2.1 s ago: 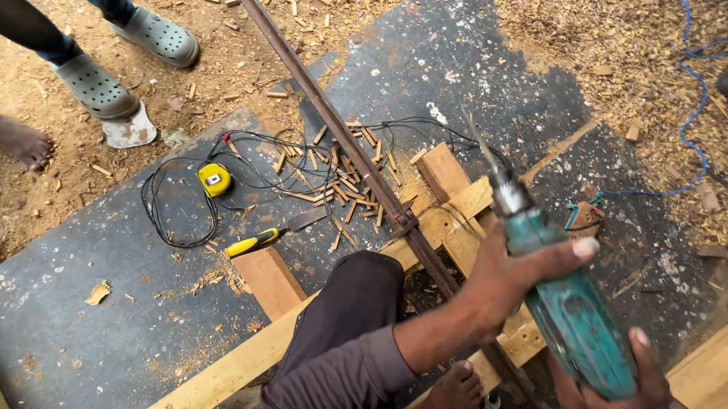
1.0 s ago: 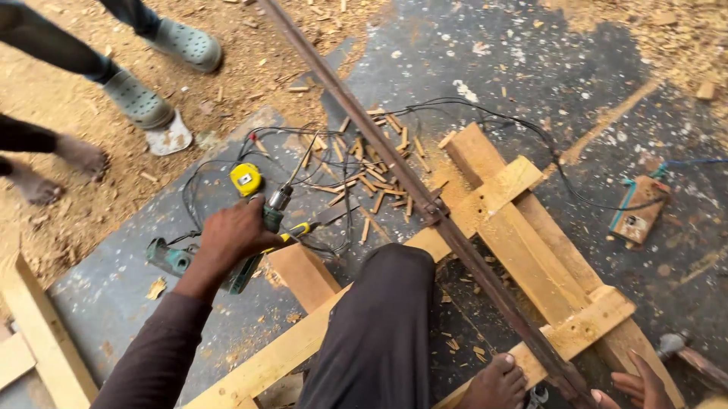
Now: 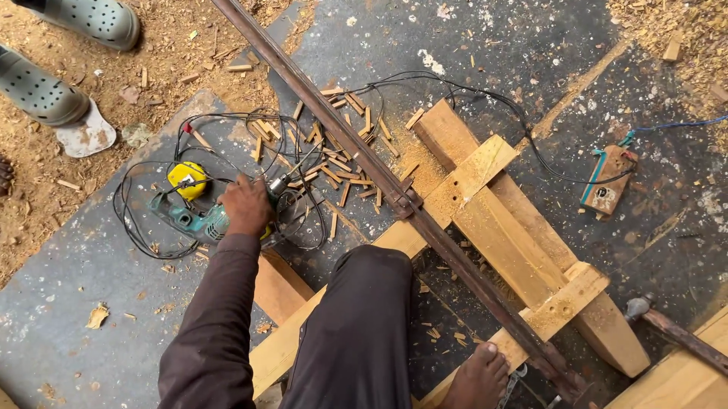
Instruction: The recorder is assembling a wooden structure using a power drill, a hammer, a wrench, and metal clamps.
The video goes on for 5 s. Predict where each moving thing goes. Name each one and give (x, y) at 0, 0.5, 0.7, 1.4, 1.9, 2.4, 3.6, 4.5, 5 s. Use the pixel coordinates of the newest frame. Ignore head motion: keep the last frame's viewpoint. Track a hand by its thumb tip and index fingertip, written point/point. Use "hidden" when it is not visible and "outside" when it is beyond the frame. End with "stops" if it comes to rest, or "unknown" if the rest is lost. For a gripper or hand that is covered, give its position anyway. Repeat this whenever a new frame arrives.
small wooden peg: hidden hidden hidden hidden (363, 207) (443, 169) (459, 193) (462, 200) (466, 201)
left hand: (267, 213)/(257, 190) (278, 215)/(275, 209) (336, 187)/(337, 186) (367, 186)/(357, 183) (367, 216)/(364, 208) (449, 177)/(439, 166) (462, 206)/(456, 195) (461, 205)/(463, 195) (465, 212)/(465, 201)
right hand: (504, 373)/(508, 366) outside/(514, 397) (480, 354)/(491, 352) outside outside outside outside outside outside

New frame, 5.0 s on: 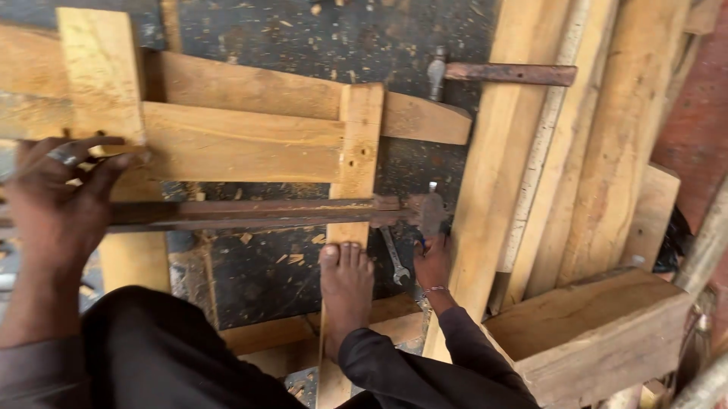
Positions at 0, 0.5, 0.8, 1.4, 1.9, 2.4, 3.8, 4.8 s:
ball-peen hammer: (495, 74) (495, 74) (461, 70) (441, 74) (465, 101) (418, 86) (143, 201) (160, 183)
small wooden peg: (117, 150) (123, 159) (106, 154) (100, 168) (64, 171) (81, 178) hidden hidden
left hand: (135, 164)/(118, 150) (142, 165)/(120, 152) (121, 163)/(96, 167) (116, 174)/(102, 161) (87, 177)/(78, 166) (93, 185)/(82, 164) (89, 183)/(83, 175) outside
right hand: (415, 245)/(425, 240) (497, 144)/(527, 121) (399, 165)/(405, 150) (327, 265)/(328, 258) (474, 128)/(478, 125) (427, 138)/(410, 121) (213, 215)/(207, 182) (221, 204)/(224, 186)

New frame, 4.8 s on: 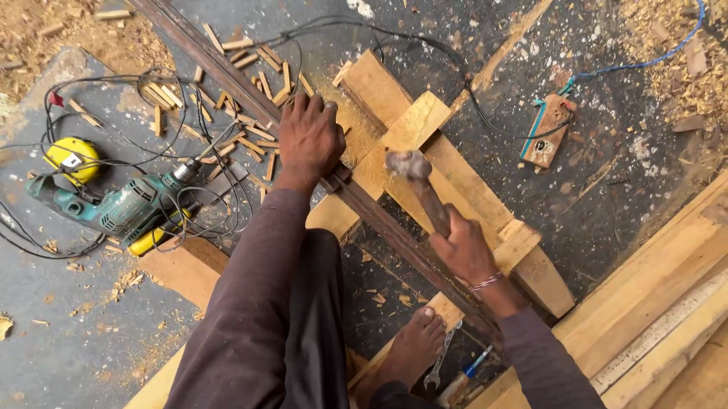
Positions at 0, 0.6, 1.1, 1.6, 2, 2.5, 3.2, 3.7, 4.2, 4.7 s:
ball-peen hammer: (430, 202) (447, 219) (489, 254) (496, 248) (495, 192) (525, 225) (422, 197) (459, 184) (623, 286) (546, 242)
left hand: (335, 127)/(328, 119) (332, 126)/(330, 120) (333, 133)/(327, 127) (333, 130)/(328, 126) (330, 129)/(326, 124) (332, 140)/(328, 134) (331, 132)/(326, 131) (329, 128)/(324, 119) (410, 118)/(392, 134) (407, 108)/(387, 124)
right hand: (436, 236)/(447, 228) (441, 247)/(448, 242) (459, 247)/(464, 235) (461, 245)/(466, 226) (462, 230)/(465, 228) (460, 242)/(462, 246) (427, 231)/(434, 227) (444, 221)/(452, 218) (561, 306)/(564, 304) (525, 267)/(527, 272)

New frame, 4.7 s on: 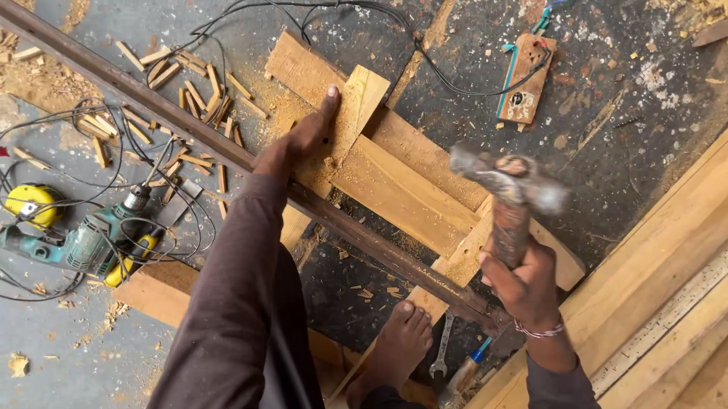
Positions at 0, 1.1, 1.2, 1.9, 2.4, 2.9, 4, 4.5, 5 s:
ball-peen hammer: (511, 218) (438, 230) (366, 159) (500, 260) (455, 204) (521, 243) (359, 197) (374, 198) (494, 205)
left hand: (333, 87)/(330, 106) (247, 90)/(238, 96) (248, 94)/(238, 100) (240, 89)/(235, 96) (288, 124)/(263, 114) (310, 141)/(307, 122) (250, 125)/(242, 130) (247, 124)/(240, 118) (250, 110)/(247, 104)
right hand: (489, 251)/(493, 256) (388, 210)/(395, 202) (375, 194)/(393, 191) (434, 260)/(428, 240) (437, 240)/(443, 245) (499, 273)/(489, 284) (391, 209)/(394, 201) (404, 210)/(399, 196) (490, 229)/(505, 223)

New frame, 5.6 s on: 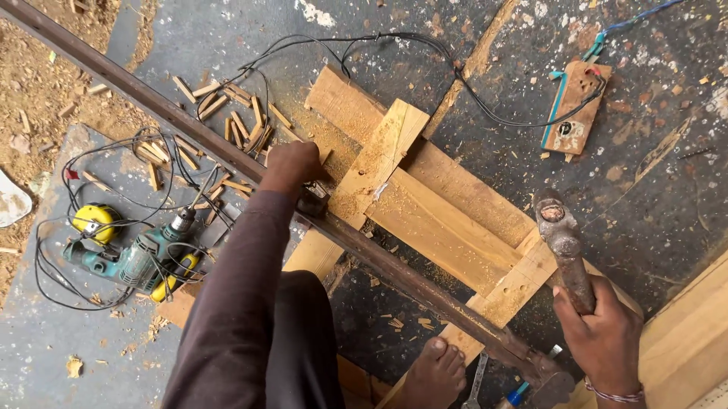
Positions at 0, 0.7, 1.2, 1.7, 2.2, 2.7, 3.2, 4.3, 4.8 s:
ball-peen hammer: (570, 264) (560, 274) (555, 278) (551, 281) (540, 286) (540, 290) (540, 296) (547, 297) (544, 305)
small wooden peg: hidden hidden hidden (309, 140) (328, 149) (342, 158) hidden (288, 81) (288, 81)
small wooden peg: hidden hidden hidden hidden hidden hidden hidden (303, 113) (354, 163)
left hand: (333, 180)/(313, 164) (314, 178)/(303, 166) (311, 176)/(299, 169) (310, 151)/(312, 152) (334, 164)/(318, 159) (328, 159)/(330, 150) (276, 132)/(272, 133) (300, 116)/(295, 110) (357, 170)/(358, 155)
right hand: (559, 291)/(576, 283) (557, 301)/(574, 291) (554, 306)/(570, 294) (554, 307)/(569, 293) (547, 317)/(560, 300) (544, 318)/(559, 302) (546, 324)/(560, 307) (554, 324)/(570, 307) (552, 336)/(570, 316)

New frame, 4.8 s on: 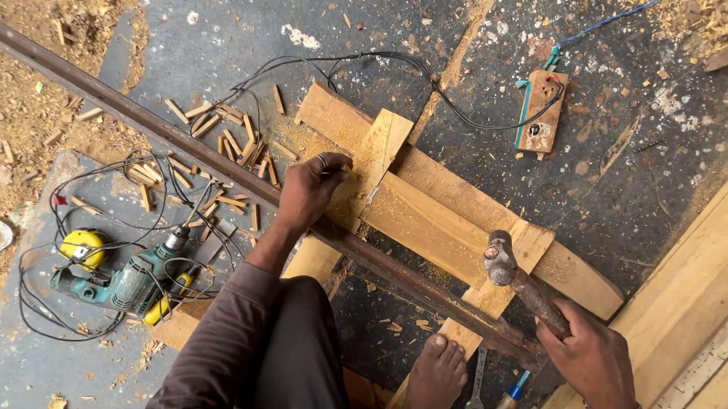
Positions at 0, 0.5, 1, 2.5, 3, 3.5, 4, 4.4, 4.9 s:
ball-peen hammer: (531, 294) (528, 296) (526, 297) (399, 206) (411, 208) (466, 229) (535, 283) (448, 209) (438, 194)
small wooden peg: (346, 170) hidden hidden (355, 176) (354, 173) (355, 183) (355, 183) hidden hidden
left hand: (349, 177)/(349, 164) (347, 188)/(355, 174) (345, 192)/(358, 178) (355, 182)/(350, 175) (353, 187)/(351, 169) (328, 184)/(335, 158) (299, 174)/(294, 166) stops
right hand: (541, 323)/(555, 302) (541, 324)/(551, 305) (539, 327)/(551, 310) (400, 250)/(417, 247) (399, 257)/(410, 247) (416, 266)/(416, 257) (416, 282)/(418, 282) (420, 257)/(428, 253) (418, 237)/(426, 243)

